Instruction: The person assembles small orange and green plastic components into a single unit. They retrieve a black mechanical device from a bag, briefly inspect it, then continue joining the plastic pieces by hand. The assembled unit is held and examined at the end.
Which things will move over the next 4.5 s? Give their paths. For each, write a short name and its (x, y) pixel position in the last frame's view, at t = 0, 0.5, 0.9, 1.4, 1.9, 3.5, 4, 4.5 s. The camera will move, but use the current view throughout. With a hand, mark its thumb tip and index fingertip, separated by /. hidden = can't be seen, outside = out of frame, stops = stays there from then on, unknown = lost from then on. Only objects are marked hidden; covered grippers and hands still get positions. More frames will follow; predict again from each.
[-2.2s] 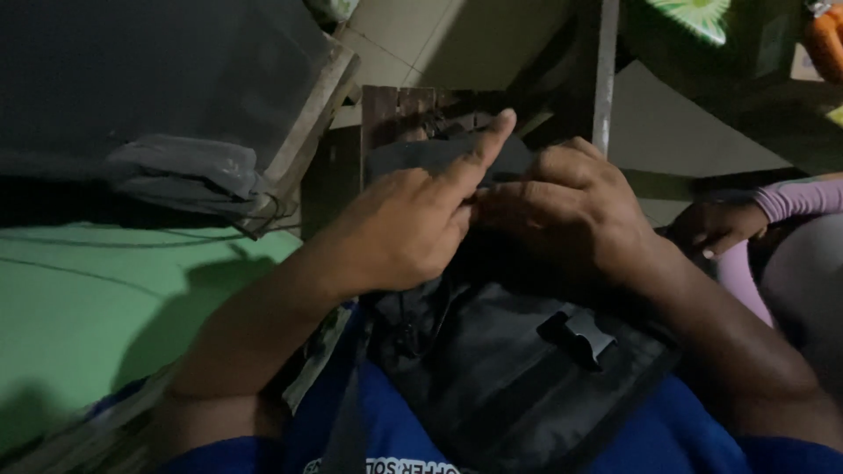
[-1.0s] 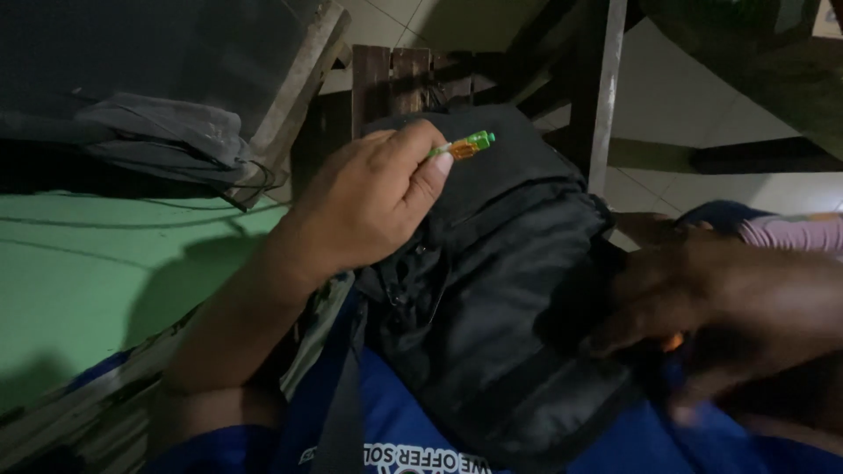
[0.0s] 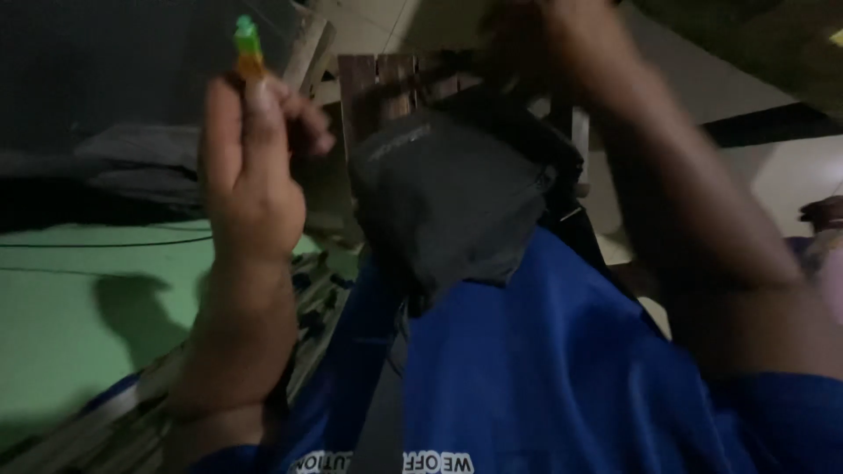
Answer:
green fiber optic connector: (248, 46) (412, 140) (454, 165) (449, 172) hidden (459, 175) (454, 135) (450, 143)
small orange plastic tool: (600, 233) (570, 174) (615, 110) (609, 122) hidden (696, 10) hidden hidden
small orange connector clip: (250, 66) (401, 151) (447, 169) (444, 176) hidden (457, 177) (449, 142) (448, 148)
left hand: (267, 106)/(294, 117) (440, 206)/(393, 158) (434, 172)/(434, 166) (431, 179)/(431, 177) (414, 183)/(414, 173) (446, 187)/(438, 174) (438, 150)/(434, 137) (440, 160)/(435, 145)
right hand: (480, 102)/(477, 61) (535, 213)/(519, 154) (592, 138)/(585, 82) (572, 157)/(568, 124) (446, 186)/(435, 161) (683, 36)/(699, 6) outside unknown

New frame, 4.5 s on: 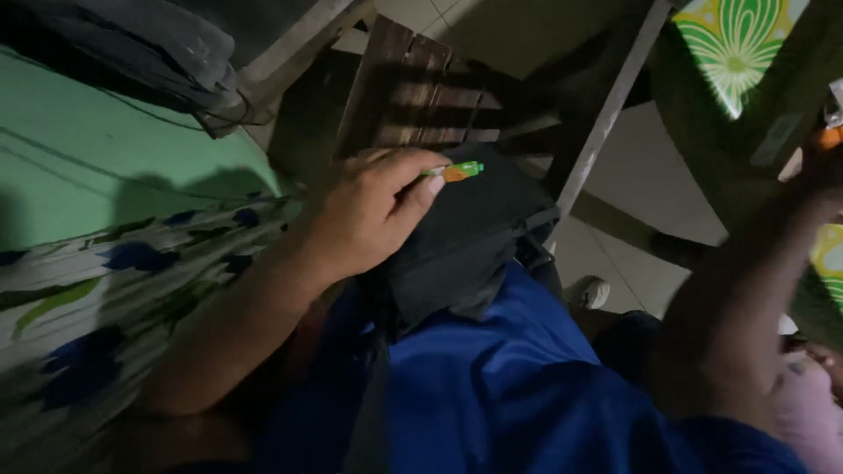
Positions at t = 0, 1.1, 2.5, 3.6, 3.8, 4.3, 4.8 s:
green fiber optic connector: (460, 170) (420, 205) hidden (441, 190) (438, 196) (439, 204) (455, 199)
small orange connector clip: (454, 174) (417, 205) hidden (442, 193) (430, 196) (431, 200) (447, 196)
left hand: (441, 182)/(444, 163) (393, 197)/(396, 195) (388, 189)/(392, 171) (409, 188)/(420, 168) (411, 199)/(426, 177) (429, 212)/(442, 192) (442, 207)/(445, 193)

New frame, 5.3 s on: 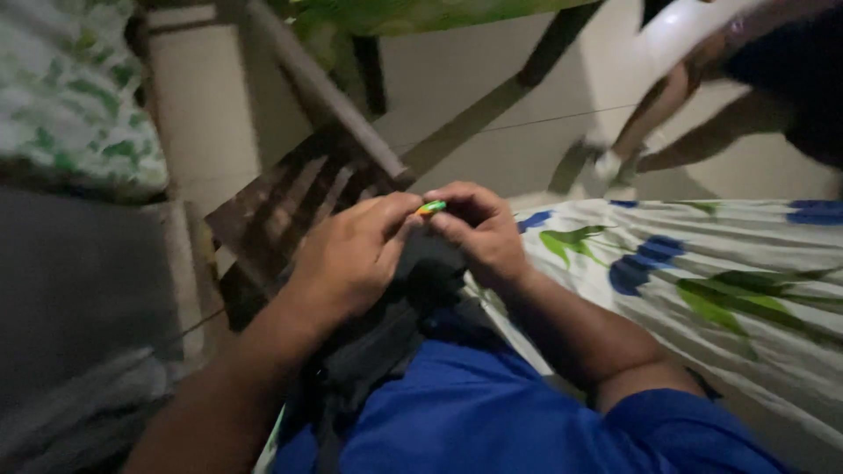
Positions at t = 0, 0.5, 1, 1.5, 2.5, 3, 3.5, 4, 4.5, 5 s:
green fiber optic connector: (431, 208) (443, 202) (444, 206) (439, 207) (434, 219) (429, 217) (424, 214) (426, 195) (408, 187) (395, 193)
small orange connector clip: (423, 212) (434, 207) (435, 211) (432, 210) (429, 222) (455, 191) (477, 164) (496, 140) (509, 2) hidden
left hand: (415, 223)/(418, 204) (437, 213)/(441, 196) (437, 216)/(439, 203) (430, 218)/(433, 206) (423, 228)/(425, 223) (428, 235)/(422, 238) (409, 226)/(409, 227) (412, 205)/(417, 194) (398, 197)/(400, 188) (384, 202)/(386, 195)
right hand: (435, 222)/(430, 202) (441, 216)/(438, 200) (441, 219)/(439, 202) (439, 218)/(437, 204) (452, 228)/(443, 209) (446, 235)/(441, 221) (474, 209)/(476, 191) (502, 147)/(505, 135) (508, 9)/(513, 6) (508, 20)/outside

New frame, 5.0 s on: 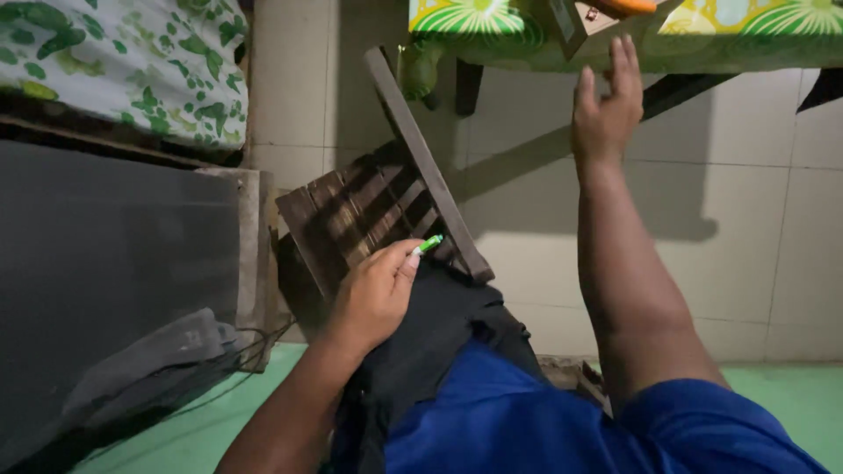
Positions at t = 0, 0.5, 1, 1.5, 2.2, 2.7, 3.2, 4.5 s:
green fiber optic connector: (428, 244) (429, 269) (410, 281) (403, 271) (400, 268) (403, 282) (412, 282) (396, 274)
left hand: (414, 254)/(419, 241) (409, 276)/(413, 270) (378, 298)/(380, 270) (353, 303)/(349, 294) (356, 300)/(352, 280) (386, 296)/(394, 282) (393, 298)/(392, 300) (386, 287)/(388, 270)
right hand: (595, 67)/(605, 44) (453, 283)/(448, 249) (449, 284)/(444, 267) (447, 257)/(442, 246) (441, 252)/(438, 242) (435, 280)/(425, 269) (434, 280)/(430, 271) (622, 252)/(622, 238)

